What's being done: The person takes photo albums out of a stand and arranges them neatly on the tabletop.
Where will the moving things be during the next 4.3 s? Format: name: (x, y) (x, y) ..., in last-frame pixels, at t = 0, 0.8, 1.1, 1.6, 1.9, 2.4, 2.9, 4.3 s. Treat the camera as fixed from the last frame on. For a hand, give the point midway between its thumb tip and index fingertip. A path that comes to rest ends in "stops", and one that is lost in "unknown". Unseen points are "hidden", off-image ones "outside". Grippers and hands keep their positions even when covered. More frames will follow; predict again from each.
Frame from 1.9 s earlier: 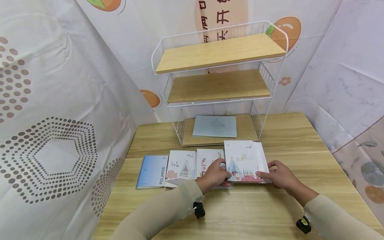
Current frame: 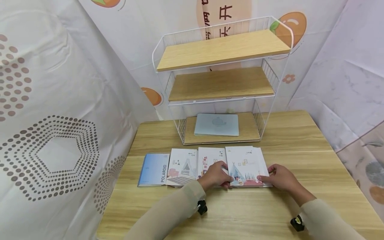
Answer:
left hand: (231, 178) (231, 177) (230, 177) (230, 176) (231, 176) (229, 175) (218, 164) (196, 126)
right hand: (264, 178) (264, 177) (263, 177) (263, 177) (263, 177) (265, 173) (258, 161) (242, 131)

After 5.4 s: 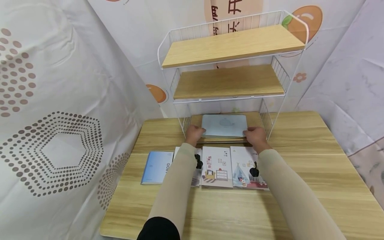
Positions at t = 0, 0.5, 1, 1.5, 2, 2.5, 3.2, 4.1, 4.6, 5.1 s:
light blue whale photo album: (224, 125) (226, 126) (228, 127) (229, 127) (231, 131) (237, 136) (249, 146) (272, 156) (285, 160) (298, 164)
left hand: (200, 129) (205, 132) (207, 134) (207, 134) (209, 139) (211, 143) (223, 153) (245, 165) (259, 170) (270, 175)
right hand: (246, 131) (248, 131) (250, 131) (251, 130) (254, 134) (260, 139) (274, 151) (299, 164) (315, 168) unknown

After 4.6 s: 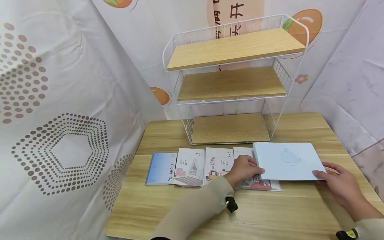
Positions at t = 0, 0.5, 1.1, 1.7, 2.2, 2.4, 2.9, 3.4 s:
light blue whale photo album: (288, 161) (301, 164) (304, 166) stops
left hand: (262, 171) (273, 176) (278, 178) (279, 178) (279, 177) (279, 178) (277, 178) (276, 174)

